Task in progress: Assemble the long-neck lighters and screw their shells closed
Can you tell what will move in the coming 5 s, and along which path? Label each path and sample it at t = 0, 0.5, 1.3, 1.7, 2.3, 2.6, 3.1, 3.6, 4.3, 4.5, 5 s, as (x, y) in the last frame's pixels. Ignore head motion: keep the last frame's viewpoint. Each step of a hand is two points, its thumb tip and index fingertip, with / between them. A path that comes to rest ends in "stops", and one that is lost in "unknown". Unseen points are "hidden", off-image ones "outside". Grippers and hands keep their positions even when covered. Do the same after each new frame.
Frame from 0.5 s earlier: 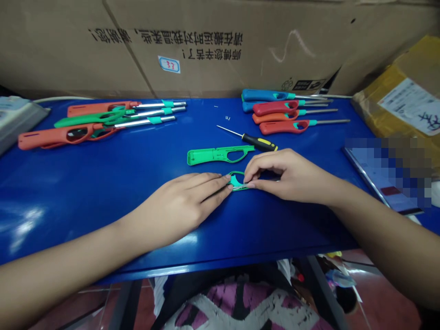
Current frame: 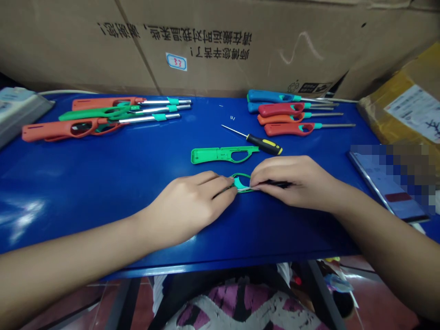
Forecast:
open green lighter with metal neck: (241, 185) (241, 185) (242, 185) (243, 186) (242, 185) (242, 186) (241, 185) (236, 184) (233, 183) stops
left hand: (228, 198)/(234, 192) (228, 198)/(237, 192) (225, 200)/(237, 193) (227, 199)/(237, 193) (230, 199)/(237, 194) (229, 198)/(237, 194) (230, 196)/(238, 192) (209, 190)/(212, 183) (200, 193)/(213, 185) (200, 194)/(212, 184) (214, 188)/(220, 183)
right hand: (258, 187)/(253, 194) (254, 194)/(253, 199) (253, 188)/(253, 189) (255, 190)/(252, 188) (255, 187)/(252, 190) (256, 187)/(254, 191) (254, 187)/(253, 192) (246, 188)/(239, 183) (240, 184)/(235, 184) (240, 184)/(230, 179) (242, 186)/(226, 186)

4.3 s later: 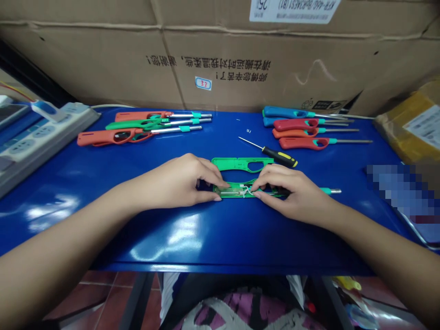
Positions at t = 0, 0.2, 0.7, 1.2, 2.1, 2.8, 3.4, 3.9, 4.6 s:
left hand: (220, 198)/(232, 192) (220, 198)/(231, 190) (232, 194)/(238, 190) (231, 194)/(236, 190) (239, 194)/(240, 186) (236, 193)/(240, 187) (234, 191)/(235, 188) (237, 191)/(239, 187) (233, 190)/(238, 192)
right hand: (257, 192)/(252, 192) (257, 192)/(247, 186) (259, 194)/(243, 193) (259, 200)/(239, 191) (261, 197)/(245, 194) (260, 197)/(243, 184) (258, 196)/(250, 186) (258, 196)/(248, 188) (260, 196)/(247, 191)

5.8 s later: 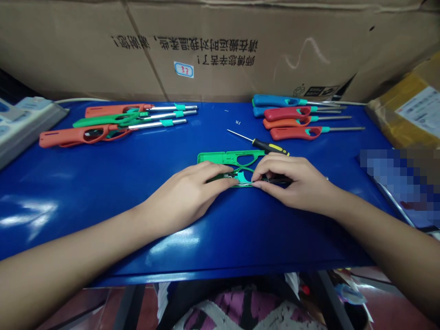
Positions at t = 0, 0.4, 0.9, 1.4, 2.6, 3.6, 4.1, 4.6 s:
green lighter shell half: (230, 159) (230, 159) (230, 159) (230, 159) (230, 159) (233, 157) (245, 156) (244, 152)
left hand: (223, 190)/(239, 184) (221, 190)/(240, 185) (219, 192)/(237, 184) (220, 194)/(238, 184) (219, 191)/(240, 186) (224, 183)/(234, 175) (218, 170)/(227, 160) (225, 193)/(240, 186)
right hand: (256, 183)/(254, 185) (257, 184)/(247, 185) (260, 183)/(254, 180) (258, 184)/(257, 184) (259, 186)/(252, 191) (268, 166)/(251, 163) (263, 171)/(264, 173) (259, 180)/(258, 182)

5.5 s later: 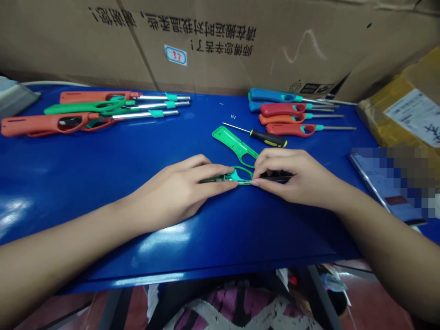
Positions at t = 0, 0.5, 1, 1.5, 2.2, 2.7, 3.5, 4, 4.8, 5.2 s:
left hand: (213, 189)/(238, 184) (216, 191)/(238, 184) (216, 190)/(239, 184) (218, 191)/(239, 184) (217, 190)/(238, 183) (218, 196)/(237, 185) stops
right hand: (255, 183)/(256, 185) (254, 179)/(257, 183) (255, 178)/(258, 183) (258, 179)/(259, 182) (258, 183)/(256, 186) (253, 186)/(250, 190) (251, 188)/(253, 196) (252, 187)/(252, 194) (255, 183)/(249, 186) (253, 184)/(249, 189)

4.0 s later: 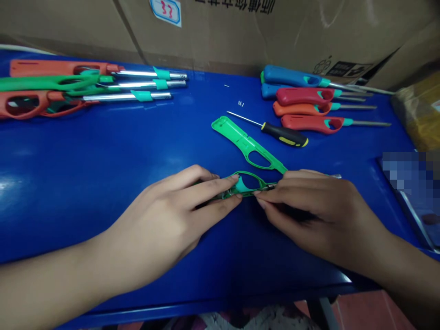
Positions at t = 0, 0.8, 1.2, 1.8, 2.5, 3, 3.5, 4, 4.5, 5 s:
right hand: (263, 202)/(263, 211) (267, 197)/(259, 199) (265, 198)/(259, 204) (264, 198)/(258, 205) (265, 199)/(257, 206) (264, 200)/(257, 205) (265, 200)/(257, 204) (263, 200)/(259, 206) (265, 201)/(259, 209) (265, 200)/(258, 209)

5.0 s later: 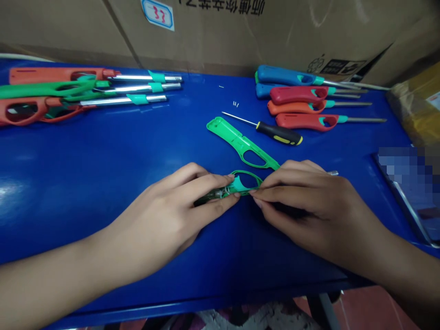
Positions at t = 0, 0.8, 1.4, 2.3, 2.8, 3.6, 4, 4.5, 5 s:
open green lighter with metal neck: (241, 185) (242, 186) (241, 186) (243, 186) (242, 186) (242, 186) (243, 187) (244, 188) (249, 199)
left hand: (214, 207)/(241, 196) (210, 206)/(246, 195) (213, 207)/(245, 194) (214, 207)/(246, 196) (213, 206)/(247, 194) (214, 207)/(248, 194) (216, 209)/(246, 195) (215, 210)/(245, 197) (221, 197)/(239, 180)
right hand: (259, 198)/(253, 208) (265, 198)/(263, 210) (263, 197)/(262, 209) (268, 197)/(263, 207) (271, 194)/(267, 205) (271, 187)/(269, 187) (271, 188)/(271, 188) (273, 178)/(267, 179) (264, 172)/(263, 170)

